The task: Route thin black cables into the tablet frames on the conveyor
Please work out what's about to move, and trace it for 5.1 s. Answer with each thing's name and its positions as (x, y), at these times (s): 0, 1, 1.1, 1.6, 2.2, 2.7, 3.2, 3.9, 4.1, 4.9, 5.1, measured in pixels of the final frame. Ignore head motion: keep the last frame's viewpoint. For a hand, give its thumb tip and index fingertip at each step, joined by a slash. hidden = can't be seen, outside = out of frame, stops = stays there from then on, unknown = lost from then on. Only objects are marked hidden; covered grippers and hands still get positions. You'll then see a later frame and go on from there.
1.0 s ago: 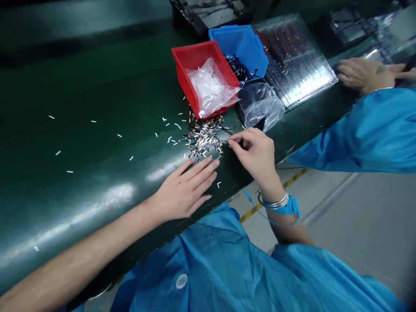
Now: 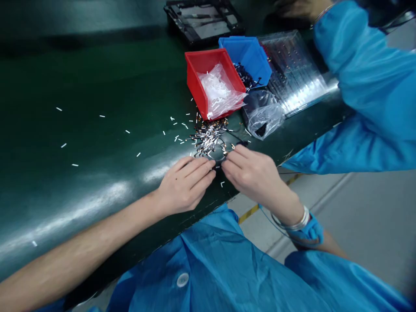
thin black cable: (218, 163) (224, 166) (224, 166) (224, 166) (224, 166) (224, 168) (225, 169) (225, 166) (223, 169) (222, 179) (224, 183)
left hand: (206, 180)/(215, 174) (221, 201)/(225, 183) (220, 201)/(225, 184) (220, 201)/(225, 185) (220, 199)/(224, 184) (219, 199)/(225, 183) (218, 199)/(224, 183) (219, 200)/(225, 184) (208, 181)/(217, 176) (203, 177)/(212, 173) (206, 181)/(214, 177)
right hand: (221, 163)/(224, 172) (253, 157)/(248, 157) (249, 156)/(246, 157) (254, 151)/(251, 152) (237, 159)/(238, 163) (230, 165)/(225, 166) (234, 170)/(227, 164) (235, 168)/(227, 162) (229, 167)/(224, 169) (224, 181)/(225, 184) (228, 190)/(231, 194)

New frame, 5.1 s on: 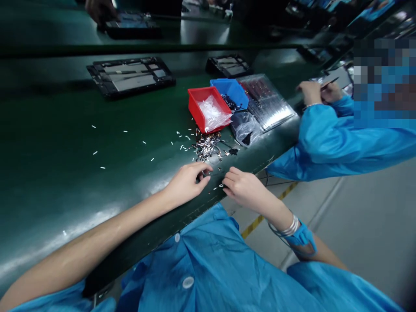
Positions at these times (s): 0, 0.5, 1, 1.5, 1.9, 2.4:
thin black cable: (221, 182) (222, 200) (215, 171) (188, 134) (171, 120) (174, 132)
left hand: (207, 177)/(213, 174) (211, 184)/(219, 182) (222, 176)/(213, 184) (186, 142)/(191, 141) (175, 131)/(173, 133) (177, 136)/(179, 135)
right hand: (224, 187)/(227, 189) (229, 202)/(221, 203) (219, 177)/(216, 178) (198, 122)/(191, 124) (180, 124)/(174, 124) (176, 132)/(171, 132)

